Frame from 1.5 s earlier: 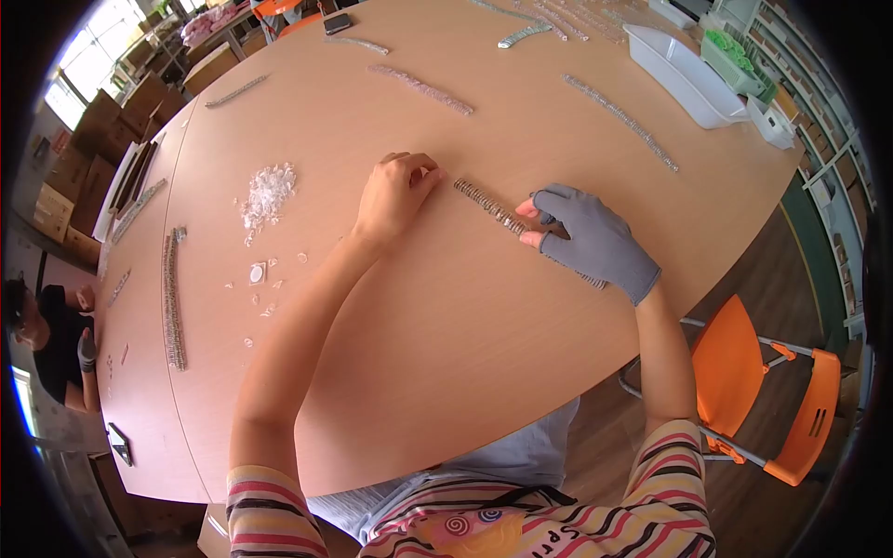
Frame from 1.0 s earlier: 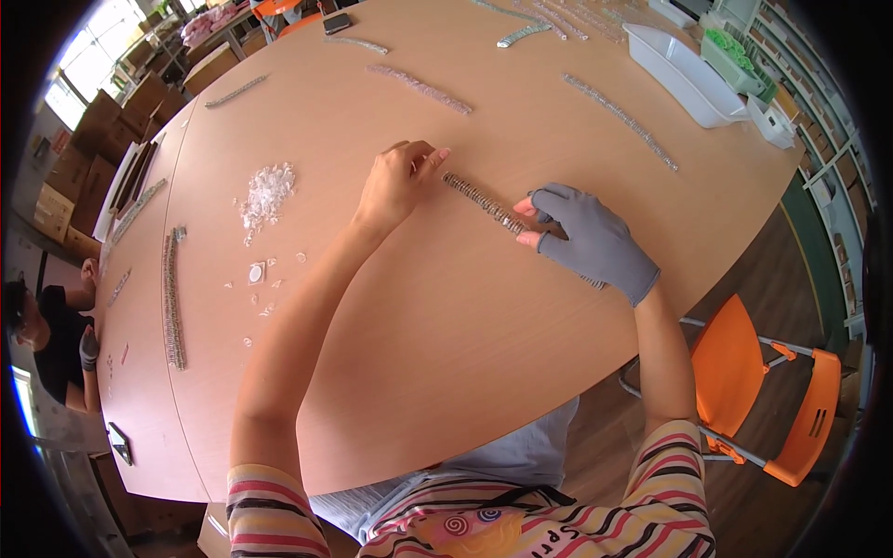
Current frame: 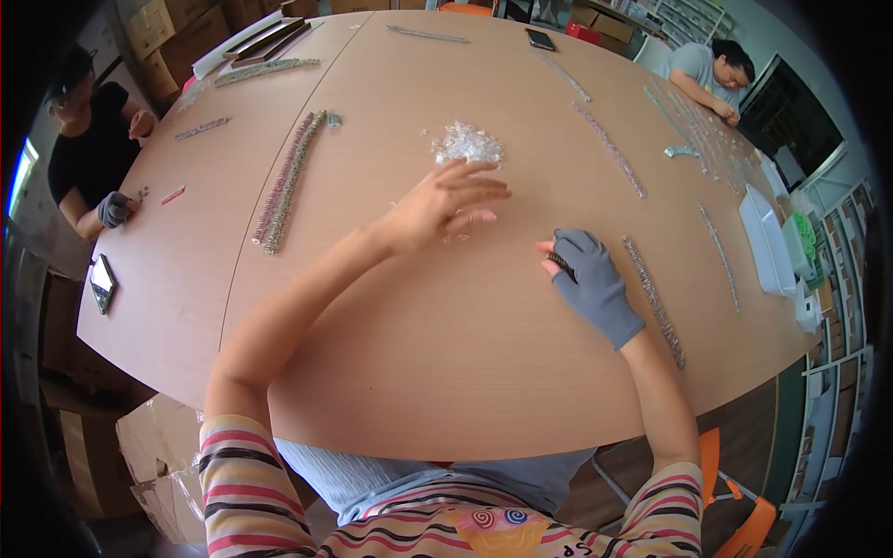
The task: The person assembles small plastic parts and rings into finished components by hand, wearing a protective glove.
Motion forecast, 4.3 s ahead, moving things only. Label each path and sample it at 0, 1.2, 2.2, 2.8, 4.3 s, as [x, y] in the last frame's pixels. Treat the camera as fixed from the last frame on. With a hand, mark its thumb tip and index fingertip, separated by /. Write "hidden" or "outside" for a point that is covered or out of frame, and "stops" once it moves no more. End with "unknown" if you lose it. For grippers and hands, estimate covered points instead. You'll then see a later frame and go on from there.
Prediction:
short stack of metal badges: [561, 262] hidden [564, 271] [490, 279] hidden
clear plastic square with white disc: hidden hidden [442, 129] [388, 231] [380, 234]
left hand: [486, 232]/[503, 200] [359, 158]/[375, 140] [430, 126]/[430, 116] [379, 235]/[389, 221] [455, 349]/[473, 279]
right hand: [543, 267]/[542, 251] [410, 169]/[394, 162] [516, 142]/[508, 121] [477, 292]/[470, 270] [483, 288]/[475, 255]

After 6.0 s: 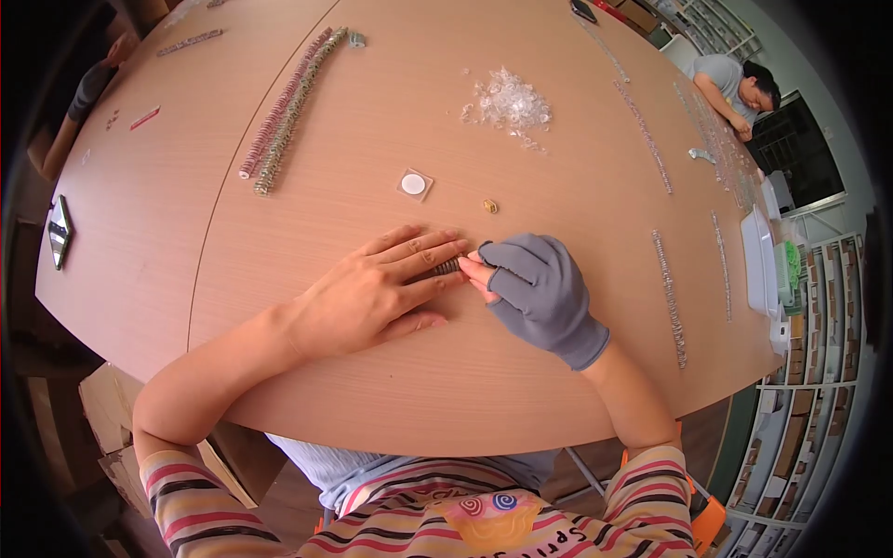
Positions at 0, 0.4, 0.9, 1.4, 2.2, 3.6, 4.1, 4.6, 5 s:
short stack of metal badges: [444, 266] [443, 266] [429, 251] [418, 252] [400, 254] hidden hidden hidden hidden
left hand: [437, 324]/[468, 271] [433, 322]/[465, 271] [411, 279]/[427, 255] [409, 276]/[423, 254] [402, 274]/[407, 253] [455, 301]/[456, 292] [494, 296]/[481, 275] [470, 293]/[464, 282] [451, 295]/[451, 290]
right hand: [487, 277]/[471, 259] [475, 282]/[470, 261] [485, 272]/[484, 262] [445, 274]/[447, 255] [420, 256]/[430, 246] [568, 265]/[574, 261] [511, 305]/[517, 287] [568, 232]/[576, 232] [561, 226]/[567, 228]

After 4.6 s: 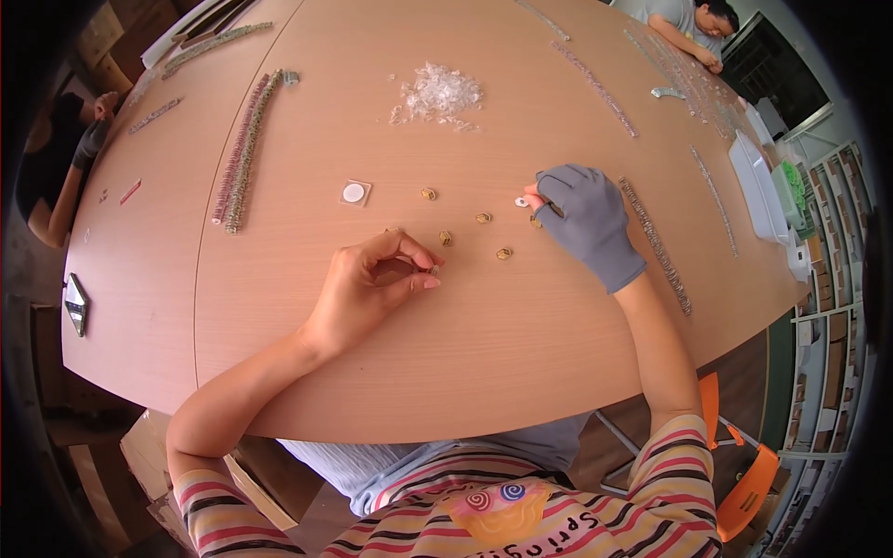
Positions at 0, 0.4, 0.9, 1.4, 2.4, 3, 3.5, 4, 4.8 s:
clear plastic square with white disc: [354, 193] [354, 193] [354, 193] [354, 193] [361, 190] [480, 289] [444, 322] stops
gold hexagonal badge: [522, 201] [527, 195] [533, 188] [539, 180] stops
left hand: [429, 281]/[421, 272] [417, 288]/[413, 282] [421, 287]/[424, 275] [386, 299]/[405, 283] [339, 313]/[352, 292] [431, 363]/[443, 348] [418, 363]/[420, 336] [422, 368]/[416, 347] [422, 365]/[414, 342]
right hand: [527, 200]/[535, 198] [518, 197]/[526, 197] [527, 188]/[535, 190] [452, 291]/[456, 277] [363, 201]/[375, 179] [491, 270]/[498, 288] [454, 324]/[455, 314] [448, 336]/[448, 319] [454, 327]/[461, 325]

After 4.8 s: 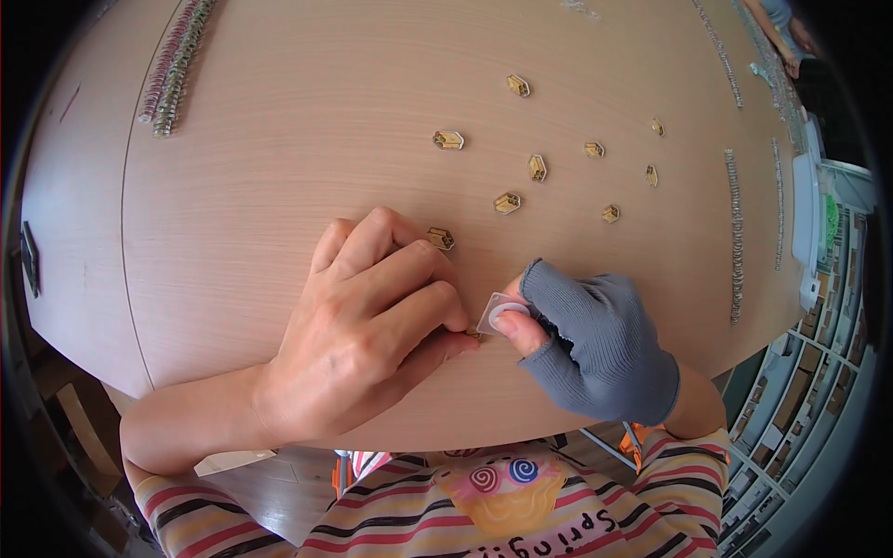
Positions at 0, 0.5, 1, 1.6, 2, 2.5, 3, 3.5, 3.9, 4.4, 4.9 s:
clear plastic square with white disc: [501, 315] [506, 316] [522, 304] [513, 317] [500, 317] [546, 258] [519, 264] [512, 274] [514, 275] [502, 272] [505, 277]
gold hexagonal badge: [440, 239] [440, 239] [440, 239] [440, 239] [440, 239] [440, 239] [482, 287] [485, 293] [490, 295] [481, 302] [482, 294]
gold hexagonal badge: [474, 335] [483, 331] [490, 319] [493, 333] [447, 293] [382, 236] hidden hidden hidden hidden hidden
left hand: [449, 352]/[445, 331] [456, 353]/[453, 328] [464, 349]/[459, 324] [464, 358]/[459, 331] [458, 352]/[451, 326] [338, 265]/[357, 227] [446, 312]/[459, 282] [444, 319]/[454, 284] [447, 320]/[456, 288] stops
right hand: [507, 314]/[516, 310] [506, 320]/[514, 316] [518, 311]/[523, 308] [509, 336]/[522, 321] [502, 320]/[513, 320] [545, 252]/[542, 264] [523, 258]/[533, 260] [515, 276]/[525, 275] [513, 285]/[519, 282] [499, 278]/[508, 279] [503, 280]/[512, 281]

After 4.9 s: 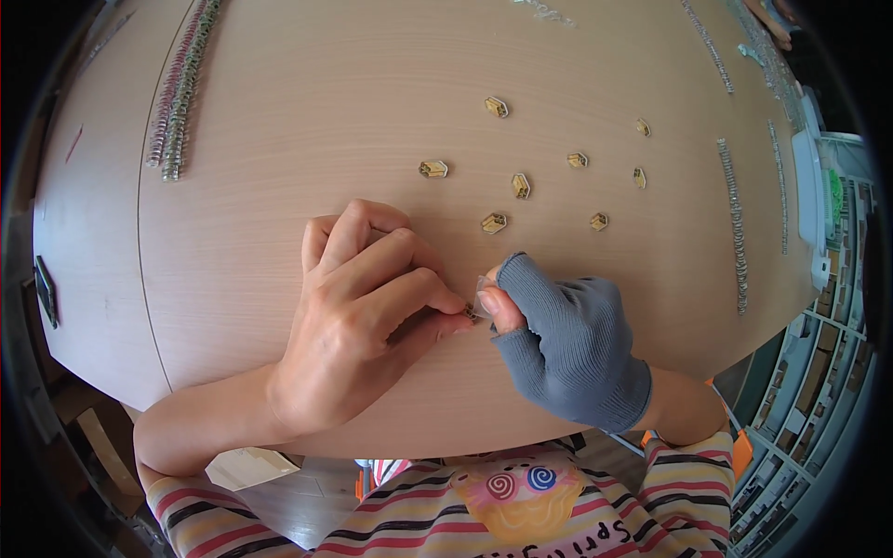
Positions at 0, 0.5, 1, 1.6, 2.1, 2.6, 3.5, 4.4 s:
clear plastic square with white disc: [487, 297] [489, 305] [488, 295] [549, 257] [548, 246] [519, 288] [520, 295] [512, 286]
gold hexagonal badge: [494, 222] [494, 222] [494, 222] [494, 222] [490, 257] [490, 304] stops
gold hexagonal badge: [472, 312] [473, 321] [472, 314] [424, 299] hidden hidden hidden hidden
left hand: [443, 336]/[437, 309] [437, 345]/[437, 315] [443, 336]/[438, 312] [395, 312]/[402, 297] [464, 275]/[478, 242] [459, 320]/[481, 288] [464, 320]/[463, 314] [468, 319]/[470, 309]
right hand: [486, 300]/[496, 300] [488, 305]/[497, 305] [486, 294]/[494, 296] [554, 247]/[554, 261] [546, 254]/[552, 242] [522, 290]/[525, 284] [517, 296]/[523, 289] [510, 286]/[521, 282]

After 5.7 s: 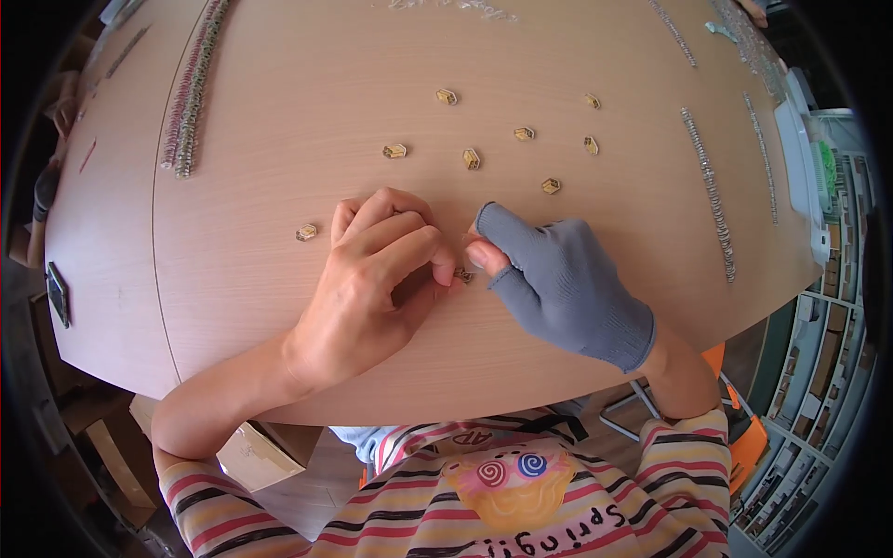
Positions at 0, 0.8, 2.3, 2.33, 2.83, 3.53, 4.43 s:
clear plastic square with white disc: [474, 252] [473, 220] [547, 273] [547, 272] [546, 281] [554, 307] [551, 300]
gold hexagonal badge: [550, 186] [550, 186] [537, 275] [537, 274] [536, 270] hidden [537, 274]
gold hexagonal badge: [463, 275] [445, 269] hidden hidden hidden hidden hidden
left hand: [435, 282]/[435, 279] [425, 281]/[420, 269] [500, 288]/[516, 268] [502, 289]/[515, 269] [504, 294]/[513, 276] [507, 331]/[523, 290] [509, 314]/[524, 279]
right hand: [468, 256]/[489, 249] [471, 220]/[482, 232] [549, 280]/[565, 271] [547, 278]/[564, 270] [544, 286]/[570, 282] [550, 311]/[566, 302] [549, 307]/[567, 298]

